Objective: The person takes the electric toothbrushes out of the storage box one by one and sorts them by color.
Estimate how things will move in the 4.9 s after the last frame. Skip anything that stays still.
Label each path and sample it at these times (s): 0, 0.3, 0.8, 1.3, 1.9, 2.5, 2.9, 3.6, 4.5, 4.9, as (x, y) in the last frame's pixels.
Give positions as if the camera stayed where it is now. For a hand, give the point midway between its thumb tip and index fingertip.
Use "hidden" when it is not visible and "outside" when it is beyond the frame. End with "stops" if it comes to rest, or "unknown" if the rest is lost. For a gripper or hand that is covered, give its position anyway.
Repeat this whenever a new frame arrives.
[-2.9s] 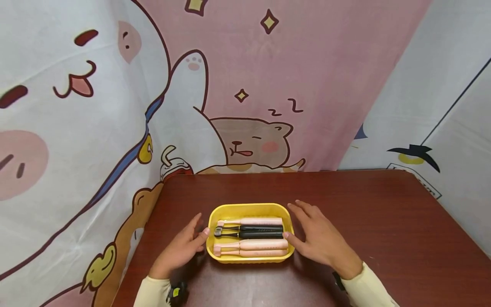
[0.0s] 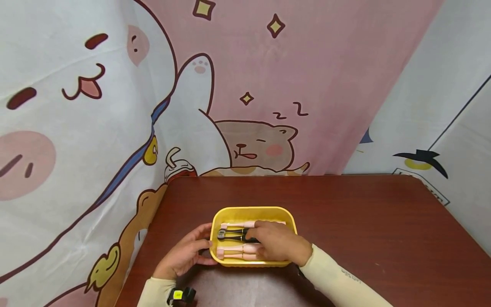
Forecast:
pink electric toothbrush: (253, 248) (254, 248) (253, 244) (260, 218) (288, 187) (310, 174) (317, 169) (310, 178) stops
right hand: (258, 249) (259, 251) (258, 248) (264, 222) (291, 191) (315, 176) (320, 172) (315, 179) stops

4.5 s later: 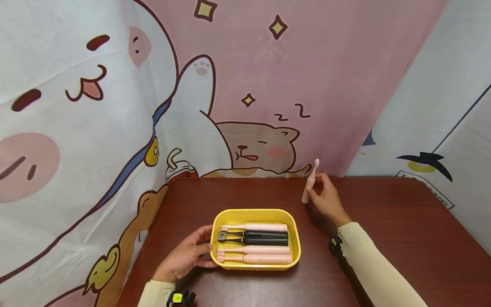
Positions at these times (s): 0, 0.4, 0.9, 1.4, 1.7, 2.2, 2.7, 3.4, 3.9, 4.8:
right hand: (315, 184) (315, 184) (315, 184) (315, 185) (315, 184) (328, 180) (310, 184) (261, 229) (259, 251) (258, 257)

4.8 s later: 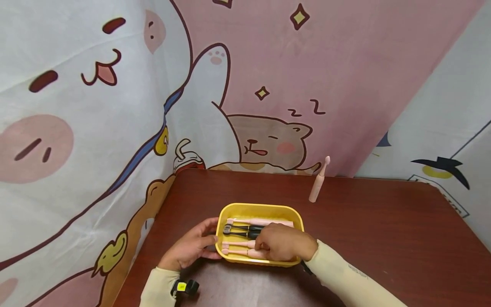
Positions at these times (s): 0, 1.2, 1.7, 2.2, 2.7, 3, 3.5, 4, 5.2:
pink electric toothbrush: (254, 245) (253, 243) (258, 237) (271, 217) (291, 198) (304, 191) (323, 188) (339, 183) (332, 182)
right hand: (264, 254) (261, 255) (263, 241) (276, 222) (296, 204) (307, 197) (325, 191) (342, 187) (336, 184)

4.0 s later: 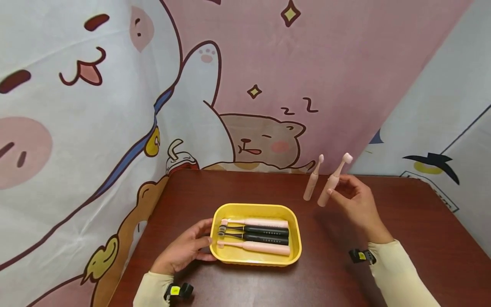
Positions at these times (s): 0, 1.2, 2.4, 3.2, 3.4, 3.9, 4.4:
right hand: (336, 185) (330, 182) (343, 181) (292, 204) (271, 226) (261, 243) (260, 245)

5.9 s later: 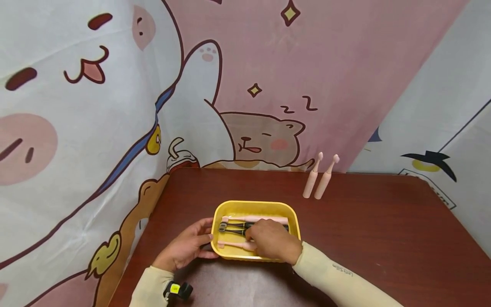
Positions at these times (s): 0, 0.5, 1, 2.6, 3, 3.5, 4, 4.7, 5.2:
pink electric toothbrush: (252, 247) (251, 246) (254, 221) (339, 185) (351, 182) (348, 181) (341, 178) stops
right hand: (255, 247) (254, 247) (259, 225) (344, 187) (356, 184) (352, 182) (347, 179) stops

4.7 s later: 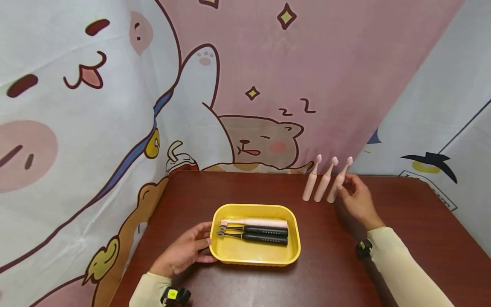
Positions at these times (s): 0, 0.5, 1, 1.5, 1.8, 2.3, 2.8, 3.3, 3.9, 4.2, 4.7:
black electric toothbrush: (252, 237) (252, 237) (252, 237) (252, 237) (252, 237) (252, 237) (253, 237) (253, 241) (253, 244) (252, 240) (259, 218)
right hand: (345, 181) (346, 181) (364, 178) (325, 189) (288, 206) (261, 231) (263, 240) (265, 244) (265, 249) (262, 244) (270, 226)

